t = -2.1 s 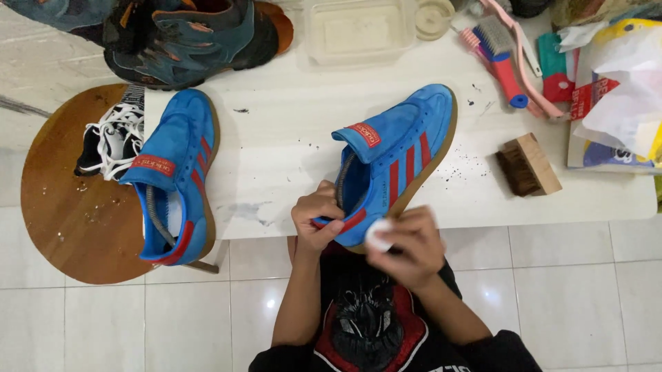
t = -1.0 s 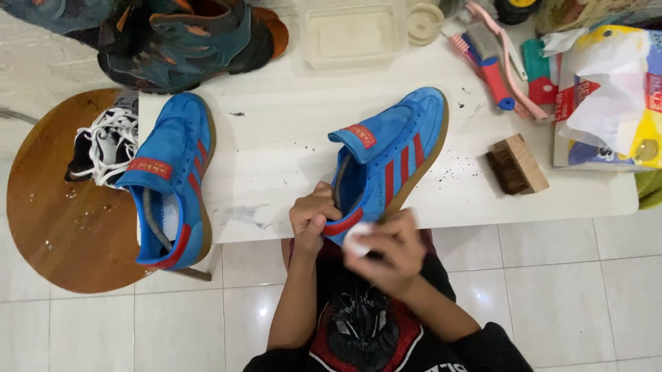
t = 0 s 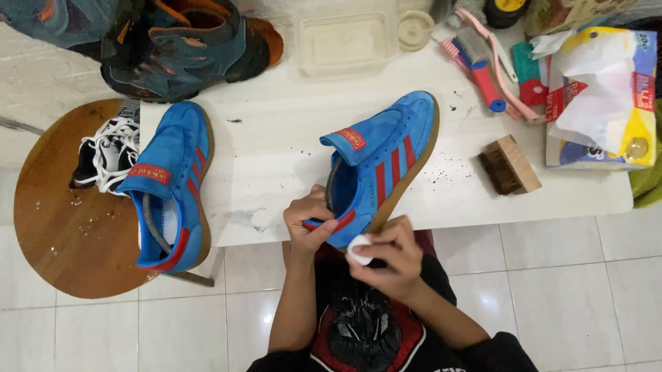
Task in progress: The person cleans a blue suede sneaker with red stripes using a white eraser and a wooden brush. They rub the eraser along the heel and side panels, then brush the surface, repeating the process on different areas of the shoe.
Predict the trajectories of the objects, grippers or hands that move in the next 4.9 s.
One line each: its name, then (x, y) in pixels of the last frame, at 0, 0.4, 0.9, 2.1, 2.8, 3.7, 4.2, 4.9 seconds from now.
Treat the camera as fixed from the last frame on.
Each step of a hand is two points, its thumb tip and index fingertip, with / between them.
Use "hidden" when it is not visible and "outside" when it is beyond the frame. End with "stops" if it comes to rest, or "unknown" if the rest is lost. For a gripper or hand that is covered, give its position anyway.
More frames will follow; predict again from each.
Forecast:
blue suede sneaker with red stripes: (376, 170) (379, 188) (382, 186) stops
white eraser: (360, 249) (398, 233) (379, 225) (376, 225) (368, 242) (368, 235) (382, 214) (374, 232)
left hand: (338, 221)/(331, 229) (329, 227)/(321, 238) (343, 231)/(331, 242) stops
right hand: (347, 252)/(356, 251) (387, 238)/(398, 231) (374, 237)/(378, 227) (371, 236)/(374, 225) (362, 253)/(363, 245) (362, 244)/(363, 235) (376, 225)/(379, 214) (368, 245)/(369, 235)

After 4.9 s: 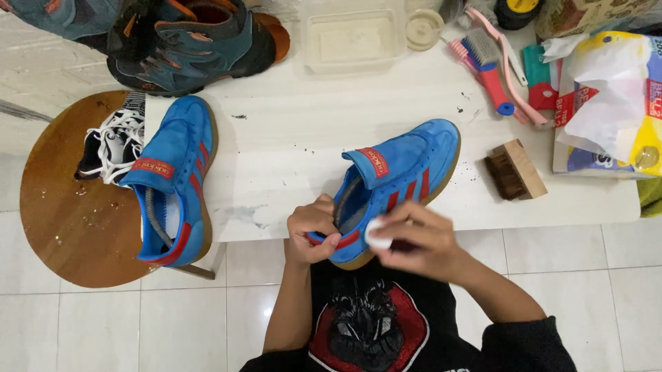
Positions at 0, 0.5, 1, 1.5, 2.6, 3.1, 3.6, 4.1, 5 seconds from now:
white eraser: (378, 232) (394, 208) (384, 243) (394, 211) (374, 234) (375, 236) (393, 209) (382, 241) (461, 185)
right hand: (371, 246)/(372, 235) (384, 219)/(388, 208) (376, 253)/(376, 246) (383, 223)/(386, 209) (367, 248)/(368, 235) (368, 249)/(370, 237) (382, 222)/(386, 209) (375, 254)/(375, 245) (452, 187)/(464, 182)

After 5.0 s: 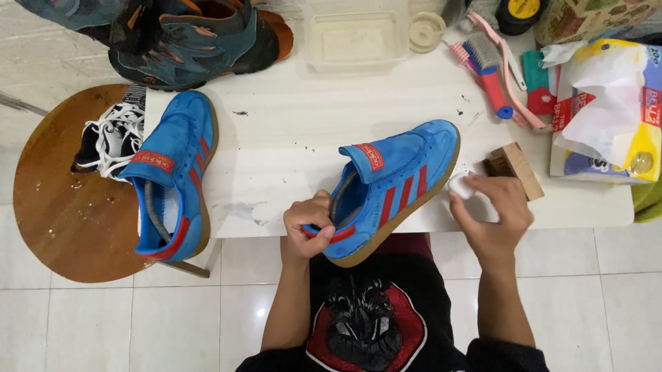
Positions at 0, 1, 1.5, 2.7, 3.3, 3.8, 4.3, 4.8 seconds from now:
wooden shoe brush: (514, 170) (505, 188) (407, 218) (370, 265) (328, 295) (414, 212) (395, 212) (351, 269)
left hand: (339, 225)/(331, 239) (338, 222)/(325, 234) (341, 223)/(325, 238) (336, 220)/(322, 234) (325, 218)/(327, 233) (341, 221)/(321, 231) (328, 214)/(323, 231) (320, 215)/(327, 232)
right hand: (451, 188)/(464, 183) (487, 192)/(520, 166) (408, 222)/(409, 206) (373, 264)/(367, 255) (344, 300)/(325, 294) (418, 214)/(428, 206) (389, 216)/(392, 221) (372, 263)/(351, 263)

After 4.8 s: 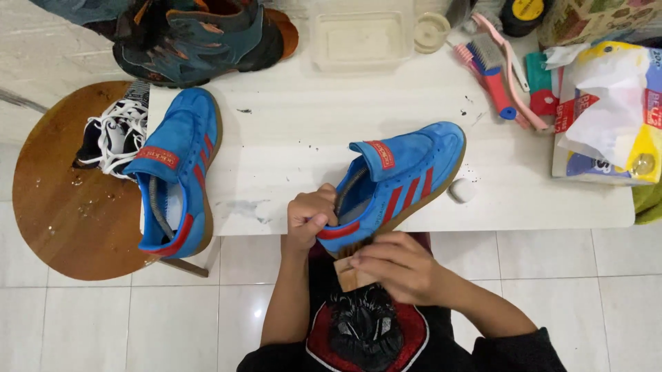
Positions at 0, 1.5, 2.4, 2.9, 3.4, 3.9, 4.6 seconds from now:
blue suede sneaker with red stripes: (392, 184) (393, 184) (389, 185) (408, 190) (389, 201) (383, 199) (377, 194)
white eraser: (461, 190) (461, 190) (461, 190) (466, 195) (465, 226) (405, 214) (402, 198)
wooden shoe brush: (357, 268) (355, 265) (510, 176) (519, 177) stops
left hand: (326, 213)/(332, 231) (306, 211)/(333, 232) (357, 217)/(338, 225) (382, 233)/(380, 219) (347, 232)/(361, 223) (370, 208)/(356, 213) (364, 200)/(351, 204)
right hand: (377, 262)/(356, 261) (364, 271)/(355, 267) (509, 176)/(522, 161) (457, 195)/(463, 181) (449, 237)/(464, 221) (396, 224)/(399, 220) (397, 209)/(398, 210)

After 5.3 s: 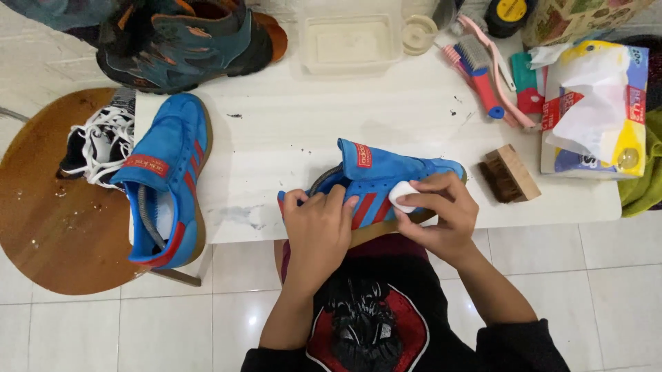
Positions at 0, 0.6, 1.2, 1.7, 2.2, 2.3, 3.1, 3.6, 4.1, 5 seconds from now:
white eraser: (403, 196) (414, 199) (412, 202) (381, 232) (390, 220) (376, 243) (399, 216) (385, 228) (371, 243) (373, 245)
left hand: (357, 199)/(345, 202) (382, 210)/(375, 200) (380, 205)/(381, 194) (376, 203)/(382, 190) (377, 204)/(381, 190) (379, 211)/(386, 199) (375, 204)/(382, 192) (376, 207)/(383, 194) stops
right hand: (395, 206)/(403, 200) (402, 208)/(414, 199) (399, 210)/(409, 206) (374, 245)/(378, 245) (381, 238)/(389, 231) (370, 259)/(375, 253) (390, 230)/(393, 223) (377, 247)/(383, 236) (366, 259)/(366, 253) (369, 256)/(367, 252)

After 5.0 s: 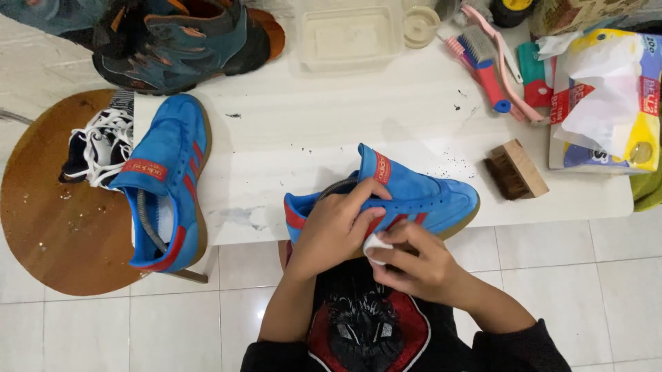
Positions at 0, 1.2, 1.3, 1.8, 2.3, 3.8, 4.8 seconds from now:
white eraser: (376, 247) (440, 218) (431, 217) (403, 243) (414, 226) (430, 217) (414, 228)
left hand: (380, 213)/(387, 198) (385, 218)/(385, 198) (382, 215)/(385, 196) (380, 216)/(386, 199) (381, 213)/(385, 193) (394, 211)/(403, 207) (390, 214)/(398, 209)
right hand: (373, 257)/(371, 255) (427, 228)/(438, 222) (422, 224)/(428, 219) (397, 250)/(396, 252) (404, 238)/(407, 231) (421, 226)/(428, 218) (407, 244)/(413, 235)

